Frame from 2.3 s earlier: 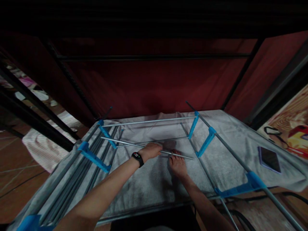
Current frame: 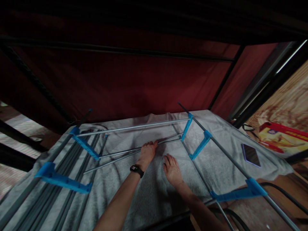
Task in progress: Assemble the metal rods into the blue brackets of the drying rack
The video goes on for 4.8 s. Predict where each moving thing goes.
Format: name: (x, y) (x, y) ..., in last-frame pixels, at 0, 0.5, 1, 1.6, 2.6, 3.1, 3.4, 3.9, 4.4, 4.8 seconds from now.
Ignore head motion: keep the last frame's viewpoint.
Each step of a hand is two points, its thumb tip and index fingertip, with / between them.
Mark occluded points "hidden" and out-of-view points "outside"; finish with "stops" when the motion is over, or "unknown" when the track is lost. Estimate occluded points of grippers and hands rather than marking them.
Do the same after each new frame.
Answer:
silver metal rod: (140, 151) (140, 150) (140, 149) (140, 147) (140, 145) (140, 145) (139, 145) (138, 145) (142, 147) (143, 148)
left hand: (156, 146)/(157, 142) (156, 145)/(158, 142) (156, 145)/(158, 141) (156, 143)/(159, 140) (158, 142)/(159, 140) (158, 141)/(159, 140) (159, 141)/(159, 141) (158, 141)/(158, 141) (151, 144)/(157, 139) (143, 149)/(148, 141)
right hand: (165, 165)/(164, 157) (165, 165)/(164, 157) (165, 165)/(164, 157) (165, 166)/(164, 157) (183, 138)/(185, 130) (184, 139)/(185, 131) (184, 139)/(185, 131) (184, 138)/(185, 131) (179, 146)/(182, 139) (169, 159)/(167, 152)

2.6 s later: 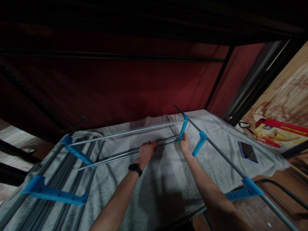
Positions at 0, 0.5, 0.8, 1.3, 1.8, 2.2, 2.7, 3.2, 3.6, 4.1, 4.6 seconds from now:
left hand: (154, 146)/(156, 143) (155, 145)/(156, 143) (155, 144)/(156, 145) (155, 144)/(155, 145) (148, 148)/(154, 143) (140, 154)/(144, 145) (96, 175)/(85, 173) (94, 166)/(88, 162) (95, 166)/(93, 162) stops
right hand: (180, 140)/(182, 132) (181, 141)/(182, 133) (181, 141)/(182, 133) (181, 140)/(182, 133) (177, 148)/(179, 141) (168, 162)/(165, 155) (150, 162)/(142, 155) (112, 161)/(103, 159) (93, 167)/(91, 167) (89, 167)/(92, 168) (85, 167)/(90, 167)

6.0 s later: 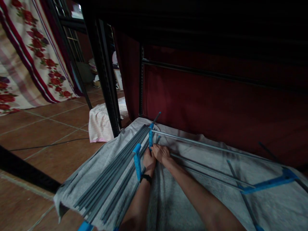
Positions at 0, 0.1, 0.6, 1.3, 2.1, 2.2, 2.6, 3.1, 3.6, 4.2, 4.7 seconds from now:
silver metal rod: (193, 163) (193, 163) (196, 164) (197, 164) (199, 165) (200, 166) (199, 163) (198, 163) (200, 164) (204, 165) (204, 165)
drying rack frame with blue brackets: (193, 191) (193, 190) (196, 191) (195, 195) (195, 196) (195, 196) (195, 194) (197, 194) (198, 193) (202, 196) (202, 196)
right hand: (152, 148)/(153, 150) (152, 149)/(153, 150) (155, 150)/(154, 152) (154, 151)/(154, 152) (156, 151)/(157, 152) (156, 151)/(157, 152) (164, 154)/(164, 152) (174, 157)/(177, 156) (175, 156)/(177, 156) (235, 191)/(235, 181) (279, 187)/(289, 179)

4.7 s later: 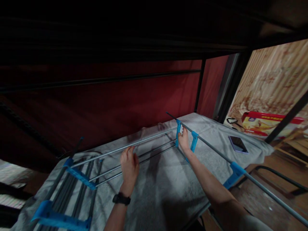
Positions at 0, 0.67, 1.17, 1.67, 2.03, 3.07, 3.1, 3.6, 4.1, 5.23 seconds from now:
left hand: (135, 155)/(134, 147) (146, 138)/(148, 135) (146, 140)/(149, 137) (146, 139)/(149, 136) (146, 139)/(149, 136) (145, 140)/(149, 136) (145, 140)/(149, 136) (144, 143)/(143, 137) (128, 147)/(125, 149) (121, 172)/(120, 163)
right hand: (179, 134)/(181, 126) (176, 129)/(175, 126) stops

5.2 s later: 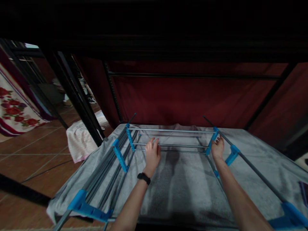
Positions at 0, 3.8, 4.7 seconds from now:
silver metal rod: hidden (119, 132) (164, 143)
left hand: (158, 147)/(159, 140) (119, 134)/(118, 133) (163, 143)/(165, 143)
right hand: (213, 141)/(217, 136) (186, 172)/(180, 167) (204, 148)/(205, 148)

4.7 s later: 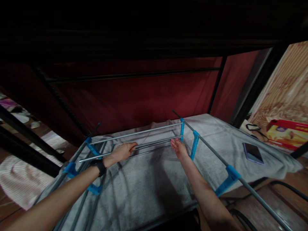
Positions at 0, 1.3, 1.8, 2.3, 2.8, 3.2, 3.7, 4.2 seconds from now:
silver metal rod: (136, 148) (139, 145) (140, 143) (140, 141) (139, 141) (142, 141) (142, 144) (141, 145)
left hand: (134, 149)/(137, 148) (142, 145)/(143, 143) (143, 143)/(145, 141) (143, 141)/(146, 140) (144, 140)/(145, 140) (137, 144)/(142, 142) (119, 159)/(117, 150) (105, 159)/(100, 159)
right hand: (175, 140)/(176, 140) (172, 134)/(173, 135) (183, 135)/(184, 128) (183, 135)/(183, 127) (183, 135)/(183, 127) (175, 143)/(177, 135) (152, 149)/(147, 142) (128, 153)/(119, 150)

